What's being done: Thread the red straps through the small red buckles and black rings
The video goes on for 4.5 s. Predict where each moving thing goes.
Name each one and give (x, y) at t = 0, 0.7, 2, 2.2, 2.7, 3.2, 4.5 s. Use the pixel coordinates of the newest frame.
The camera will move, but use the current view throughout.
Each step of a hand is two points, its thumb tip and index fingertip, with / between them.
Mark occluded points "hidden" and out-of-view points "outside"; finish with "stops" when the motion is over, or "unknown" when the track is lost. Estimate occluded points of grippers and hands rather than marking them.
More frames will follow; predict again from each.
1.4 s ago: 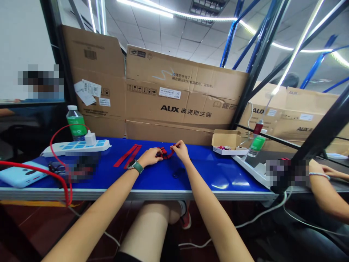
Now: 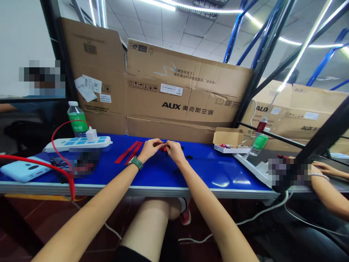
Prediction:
right hand: (167, 146)/(165, 149) (166, 146)/(165, 147) (171, 143)/(172, 137) (169, 142)/(168, 138) (167, 141)/(165, 140) (166, 143)/(165, 141) (167, 144)/(169, 143)

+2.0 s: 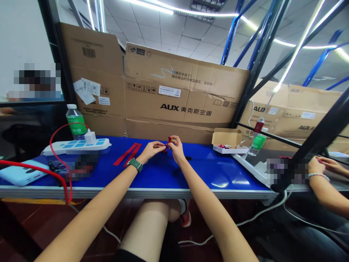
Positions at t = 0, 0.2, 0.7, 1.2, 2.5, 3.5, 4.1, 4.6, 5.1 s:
red strap: (134, 153) (134, 153) (134, 153) (134, 153) (134, 153) (134, 153) (135, 148) (156, 158) (164, 160)
left hand: (167, 148)/(165, 146) (166, 147)/(164, 145) (162, 141)/(161, 141) (162, 143)/(162, 143) (162, 148)/(162, 148) (159, 145)/(162, 145) (147, 150)/(145, 147) (158, 154)/(160, 156) (163, 161)/(163, 160)
right hand: (169, 144)/(170, 138) (168, 143)/(167, 140) (165, 143)/(164, 141) (164, 144)/(164, 142) (166, 145)/(167, 144) (168, 144)/(165, 144) (173, 143)/(173, 141) (171, 152)/(171, 149) (181, 144)/(177, 143)

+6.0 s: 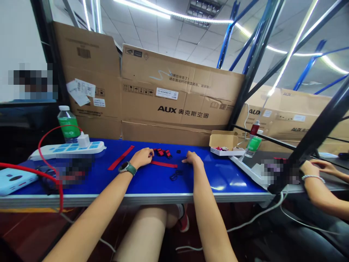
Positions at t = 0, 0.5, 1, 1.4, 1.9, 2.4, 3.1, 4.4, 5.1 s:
red strap: (164, 164) (164, 164) (154, 164) (155, 162) (163, 156) (161, 152) (161, 154) (151, 157) (156, 162)
small dark buckle: (184, 161) (166, 152) (157, 148) (154, 147) (151, 145) (155, 148) (157, 149) stops
left hand: (151, 157)/(154, 157) (162, 157)/(163, 153) (157, 149)/(158, 148) (155, 146)/(155, 145) (152, 147)/(152, 145) (158, 151)/(156, 148) (158, 151)/(158, 151) stops
right hand: (183, 161)/(187, 156) (168, 152)/(167, 150) (158, 168)/(157, 163) (159, 164)/(157, 160) (159, 156)/(158, 155) (161, 151)/(161, 154) (161, 146)/(159, 150) (160, 151)/(159, 150) (161, 150)/(163, 150)

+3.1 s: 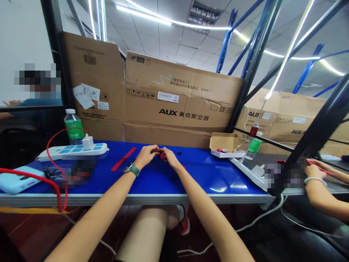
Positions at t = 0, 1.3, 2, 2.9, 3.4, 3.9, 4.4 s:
red strap: (162, 156) (153, 159) (157, 163) (162, 163) (163, 165) (162, 158) (161, 145)
small dark buckle: (159, 151) (159, 151) (160, 151) (161, 150) (159, 150) (157, 147) (152, 143)
left hand: (159, 153)/(159, 153) (159, 151)/(160, 152) (159, 152)/(161, 152) (159, 150)/(159, 151) (159, 151)/(160, 151) (153, 147)/(154, 147) (149, 145)/(149, 145)
right hand: (162, 148)/(160, 152) (161, 152)/(160, 152) (162, 152)/(164, 152) (164, 149)/(166, 148) (162, 151)/(163, 149) (161, 154)/(161, 151) (171, 147)/(171, 145)

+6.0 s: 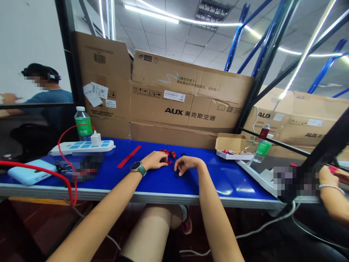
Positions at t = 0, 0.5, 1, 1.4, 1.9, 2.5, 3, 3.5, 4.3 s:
red strap: (167, 163) (167, 163) (166, 157) (168, 154) (167, 155) (169, 157) (171, 158) (166, 152) (166, 153)
black ring: (178, 174) (180, 156) (172, 154) (170, 153) (168, 154) (165, 156) (161, 157) (167, 148) hidden
left hand: (168, 165)/(167, 163) (167, 164)/(170, 162) (169, 157)/(169, 155) (170, 157)/(166, 155) (170, 156)/(167, 153) (169, 160)/(170, 156) (164, 163)/(163, 159) (166, 147)/(166, 148) (167, 150)/(167, 149)
right hand: (181, 177)/(176, 171) (180, 157)/(177, 155) (174, 155)/(174, 150) (171, 155)/(171, 151) (168, 155)/(169, 155) (172, 156)/(173, 154) (178, 153)/(177, 151) (170, 150)/(167, 148) (168, 152)/(167, 154)

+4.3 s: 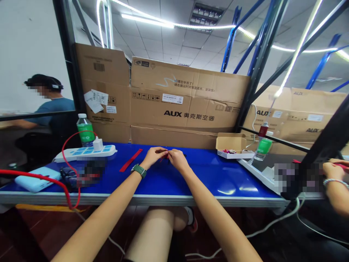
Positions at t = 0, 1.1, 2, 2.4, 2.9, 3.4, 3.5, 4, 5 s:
right hand: (169, 153)/(168, 156) (167, 151)/(166, 154) (169, 151)/(171, 146) (170, 150)/(168, 149) (169, 151)/(168, 151) (168, 152)/(168, 151) (168, 152)/(169, 150) stops

